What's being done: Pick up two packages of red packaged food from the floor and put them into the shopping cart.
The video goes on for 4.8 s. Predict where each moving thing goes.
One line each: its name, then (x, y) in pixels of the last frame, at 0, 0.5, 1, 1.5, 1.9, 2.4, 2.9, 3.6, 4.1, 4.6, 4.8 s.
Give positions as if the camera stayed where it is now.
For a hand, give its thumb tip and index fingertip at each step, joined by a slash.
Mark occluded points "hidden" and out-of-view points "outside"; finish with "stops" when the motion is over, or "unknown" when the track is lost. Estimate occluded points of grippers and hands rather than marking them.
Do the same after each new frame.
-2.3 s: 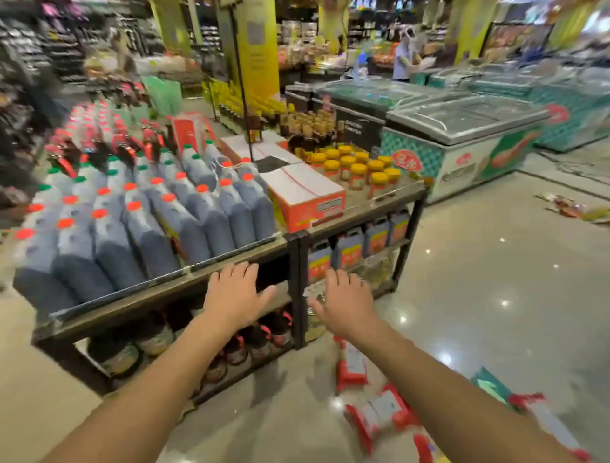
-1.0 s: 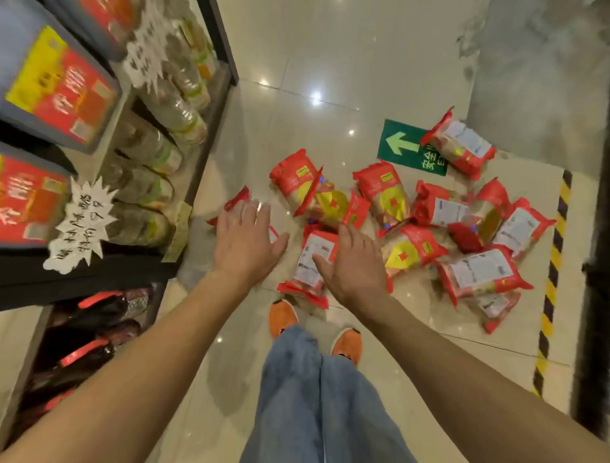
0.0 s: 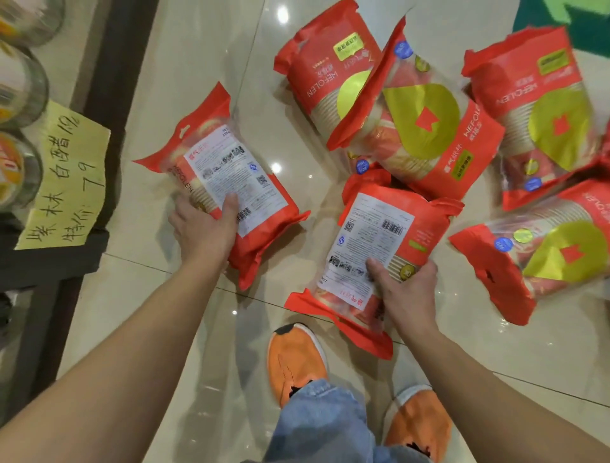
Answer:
red food package: (227, 184) (235, 223) outside hidden hidden hidden hidden hidden hidden hidden hidden
red food package: (374, 256) (383, 265) hidden hidden hidden hidden hidden hidden hidden hidden hidden
left hand: (235, 193)/(183, 194) (226, 226)/(180, 225) unknown
right hand: (365, 256)/(403, 254) (369, 271)/(409, 243) unknown

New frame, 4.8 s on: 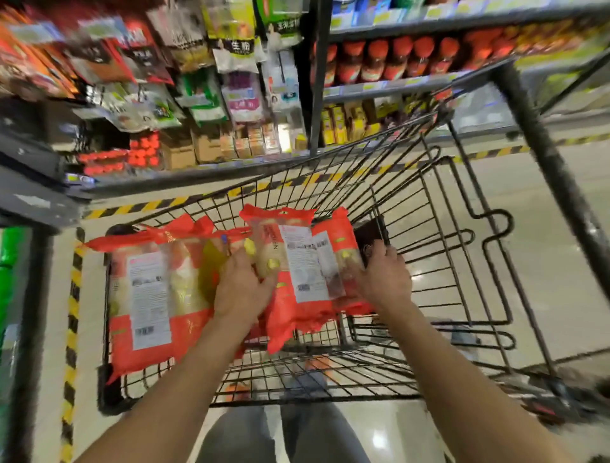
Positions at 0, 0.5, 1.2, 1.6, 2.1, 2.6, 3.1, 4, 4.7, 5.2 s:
red food package: (291, 272) (261, 389) hidden hidden hidden hidden hidden hidden hidden hidden
red food package: (339, 260) (333, 377) hidden hidden hidden hidden hidden hidden hidden hidden
left hand: (278, 268)/(246, 254) (354, 321)/(327, 250) unknown
right hand: (347, 256)/(378, 244) (410, 383)/(493, 356) unknown

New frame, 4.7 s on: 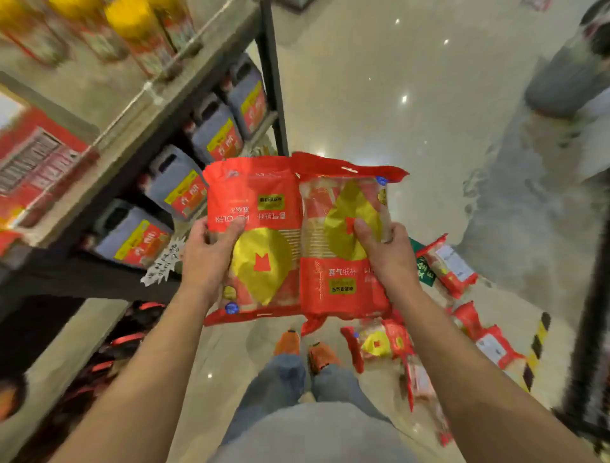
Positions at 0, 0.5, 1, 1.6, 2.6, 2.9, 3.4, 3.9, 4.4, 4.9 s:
red food package: (254, 239) outside hidden hidden hidden outside hidden hidden hidden hidden
red food package: (345, 241) (56, 268) hidden hidden outside outside hidden hidden hidden hidden
left hand: (243, 217)/(230, 217) outside unknown
right hand: (359, 219)/(374, 228) (10, 216)/(88, 209) unknown

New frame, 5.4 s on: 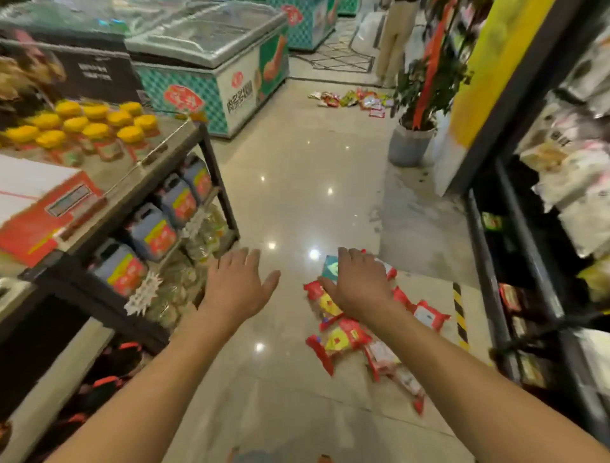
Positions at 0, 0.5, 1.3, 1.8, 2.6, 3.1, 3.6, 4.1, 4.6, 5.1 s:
red food package: (322, 299) (322, 299) (322, 299) (325, 301) (315, 293) (353, 237) (432, 295) hidden hidden hidden
red food package: (338, 341) (338, 341) (338, 341) (340, 341) (345, 312) (396, 265) (434, 423) hidden hidden hidden
left hand: (279, 268)/(256, 248) (328, 227)/(321, 213) (326, 300)/(322, 289) (327, 297)/(313, 308) (320, 290)/(310, 285) (359, 227)/(353, 225) (452, 289)/(454, 285) unknown
right hand: (318, 274)/(341, 252) (355, 246)/(381, 243) (337, 319)/(354, 320) (344, 338)/(354, 356) (347, 310)/(362, 324) (404, 262)/(420, 282) outside unknown

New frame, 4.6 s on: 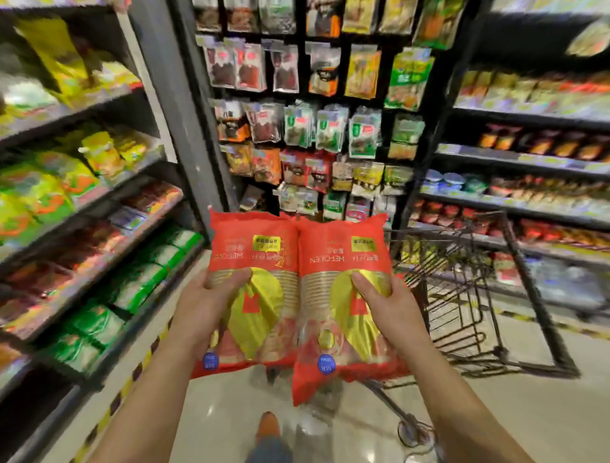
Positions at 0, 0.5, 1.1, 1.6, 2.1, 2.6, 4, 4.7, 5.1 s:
red food package: (252, 291) (323, 226) (329, 251) (330, 251) (334, 235) (334, 235) hidden hidden hidden
red food package: (345, 301) (382, 234) (377, 256) (374, 255) (375, 232) (375, 232) hidden hidden hidden
left hand: (248, 274)/(240, 275) (324, 219)/(316, 222) (327, 245)/(314, 244) (331, 242)/(305, 243) (307, 217)/(289, 215) (189, 262)/(155, 272) unknown
right hand: (353, 272)/(367, 270) (392, 236)/(406, 247) (380, 262)/(393, 273) (372, 263)/(397, 274) (352, 226)/(369, 221) (239, 242)/(243, 220) unknown

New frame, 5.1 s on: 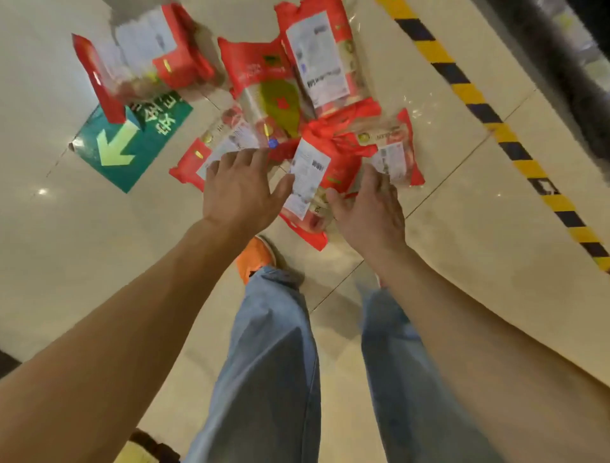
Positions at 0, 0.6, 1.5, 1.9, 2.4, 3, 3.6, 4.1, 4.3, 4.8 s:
red food package: (219, 149) (233, 151) (224, 197) hidden hidden hidden hidden hidden hidden outside
red food package: (316, 181) (320, 188) (325, 198) hidden hidden hidden hidden hidden hidden outside
left hand: (291, 172)/(261, 156) (239, 155)/(213, 129) (210, 187)/(193, 198) unknown
right hand: (331, 188)/(368, 165) (309, 187)/(351, 177) (316, 189)/(358, 170) unknown

